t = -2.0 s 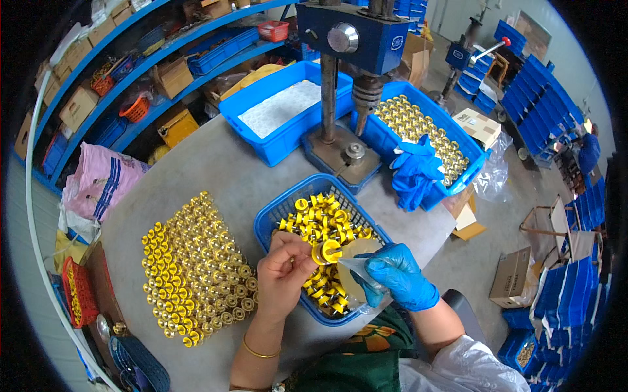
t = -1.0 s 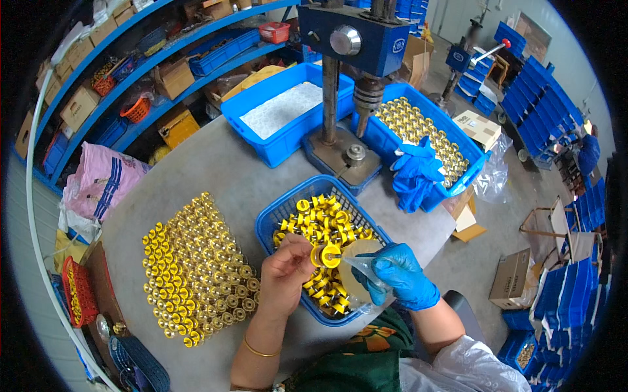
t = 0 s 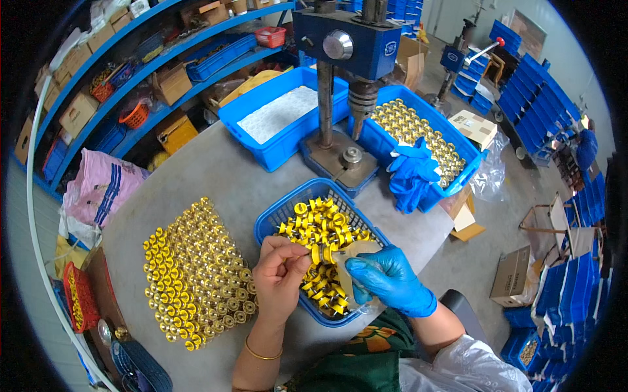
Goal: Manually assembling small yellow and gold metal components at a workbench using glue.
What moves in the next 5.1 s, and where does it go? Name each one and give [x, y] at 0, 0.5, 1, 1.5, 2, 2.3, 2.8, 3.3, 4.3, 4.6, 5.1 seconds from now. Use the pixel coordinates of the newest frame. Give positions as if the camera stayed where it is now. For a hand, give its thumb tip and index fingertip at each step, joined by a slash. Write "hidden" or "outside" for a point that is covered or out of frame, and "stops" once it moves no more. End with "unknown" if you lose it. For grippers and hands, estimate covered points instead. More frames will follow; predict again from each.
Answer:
yellow spool with metal pin: [322, 254] [318, 250] [323, 252] [325, 255] [326, 257] [328, 260] [205, 306] hidden hidden hidden hidden
left hand: [308, 259]/[305, 252] [303, 257]/[301, 249] [309, 260]/[312, 244] [310, 261]/[316, 245] [312, 262]/[318, 245] [312, 265]/[320, 252] [197, 311]/[194, 310] [192, 322]/[187, 321] [190, 284]/[185, 277] [308, 225]/[304, 218] [335, 217]/[325, 217]
right hand: [353, 265]/[360, 290] [362, 264]/[364, 291] [359, 266]/[368, 294] [357, 271]/[355, 288] [358, 267]/[354, 286] [371, 265]/[358, 285] [405, 241]/[390, 268] [400, 237]/[393, 274] [402, 241]/[388, 263] [390, 259]/[378, 281] [384, 257]/[374, 278]

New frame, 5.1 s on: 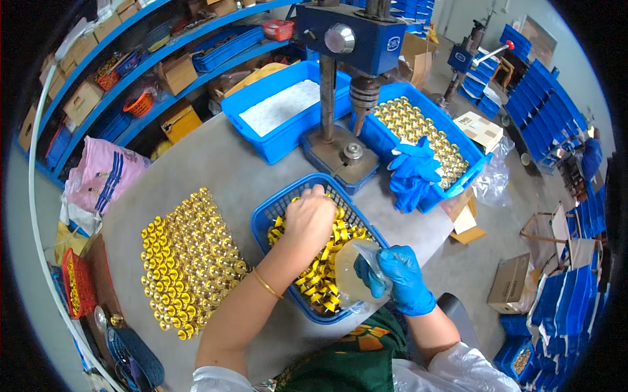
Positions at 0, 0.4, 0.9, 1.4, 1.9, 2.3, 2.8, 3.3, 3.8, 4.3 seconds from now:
yellow spool with metal pin: hidden [321, 230] [329, 248] [327, 250] [327, 252] [324, 259] [345, 247] [327, 245] [330, 252] [331, 256]
left hand: [335, 212]/[324, 212] [311, 233]/[314, 239] [314, 246]/[322, 238] [311, 241]/[319, 251] [314, 246]/[325, 248] [323, 256]/[316, 249] [332, 268]/[323, 256] [319, 255]/[313, 246] [316, 256]/[317, 247] [314, 256]/[323, 249]
right hand: [380, 256]/[369, 277] [370, 258]/[352, 279] [357, 263]/[361, 286] [356, 264]/[356, 286] [357, 266]/[356, 285] [342, 268]/[337, 243] [349, 257]/[343, 234] [363, 261]/[353, 281] [360, 263]/[357, 286] [362, 263]/[361, 288]

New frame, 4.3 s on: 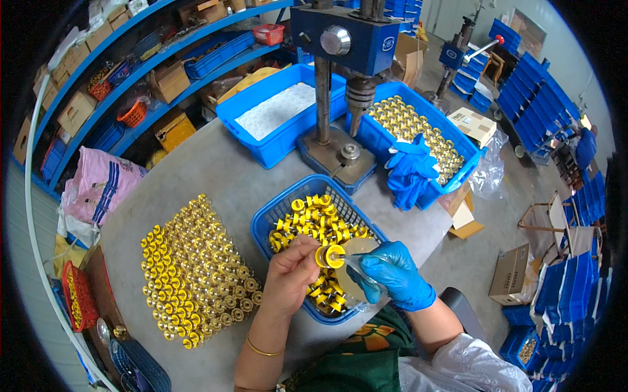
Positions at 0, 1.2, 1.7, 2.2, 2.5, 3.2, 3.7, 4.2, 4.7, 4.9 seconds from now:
yellow spool with metal pin: hidden hidden hidden hidden hidden [330, 253] [327, 254] [328, 258] [349, 248] [346, 249]
left hand: [314, 258]/[322, 250] [201, 338]/[193, 331] [277, 245]/[271, 237] [293, 208]/[289, 209] [294, 217]/[288, 225] [317, 259]/[323, 247] [311, 254]/[320, 251] [312, 256]/[314, 251] [336, 271]/[324, 258] [332, 269]/[324, 258]
right hand: [362, 262]/[363, 286] [398, 231]/[390, 270] [381, 270]/[365, 278] [375, 267]/[364, 283] [375, 254]/[359, 279] [361, 264]/[355, 286] [360, 266]/[350, 281] [372, 265]/[358, 269] [352, 257]/[342, 234] [349, 257]/[341, 234]

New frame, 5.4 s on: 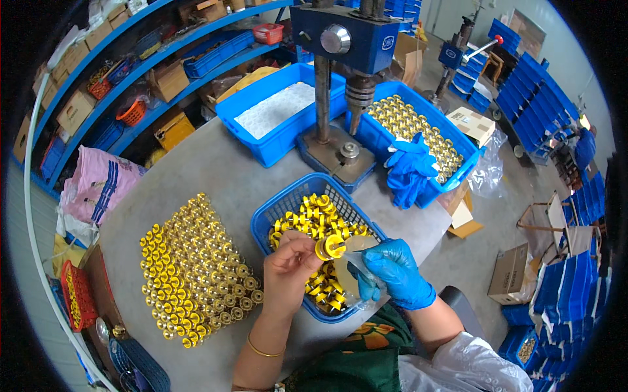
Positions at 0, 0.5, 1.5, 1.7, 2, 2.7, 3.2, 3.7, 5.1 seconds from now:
yellow spool with metal pin: [331, 247] [331, 251] [152, 229] hidden hidden hidden hidden hidden hidden
left hand: [321, 258]/[317, 248] [315, 256]/[320, 249] [162, 220]/[159, 220] [156, 219]/[153, 220] [157, 219]/[154, 220] [169, 215]/[162, 213] [318, 199]/[316, 197] [288, 218]/[282, 223] [298, 251]/[302, 240]
right hand: [365, 257]/[353, 276] [362, 254]/[362, 279] [394, 246]/[382, 274] [391, 248]/[375, 270] [389, 248]/[366, 267] [369, 322]/[353, 252] [364, 285]/[360, 259] [354, 271]/[347, 249] [356, 266]/[358, 284]

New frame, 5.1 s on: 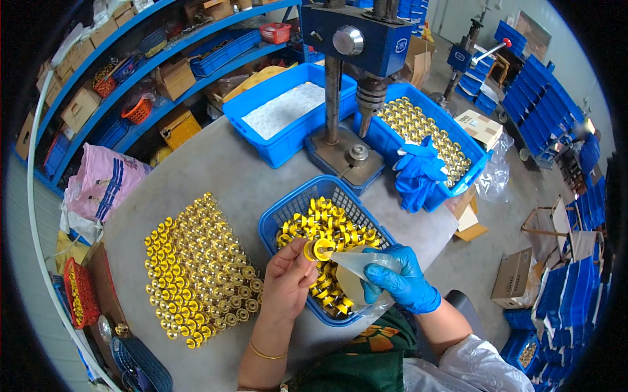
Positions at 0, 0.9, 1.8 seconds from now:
clear plastic glue bag: [361, 271] [367, 271] [370, 256]
yellow spool with metal pin: [319, 250] [323, 251] [349, 253]
left hand: [308, 254]/[312, 243] [303, 253]/[310, 249] [334, 263]/[326, 253]
right hand: [366, 271]/[367, 289] [388, 268]/[373, 277] [360, 265]/[354, 232]

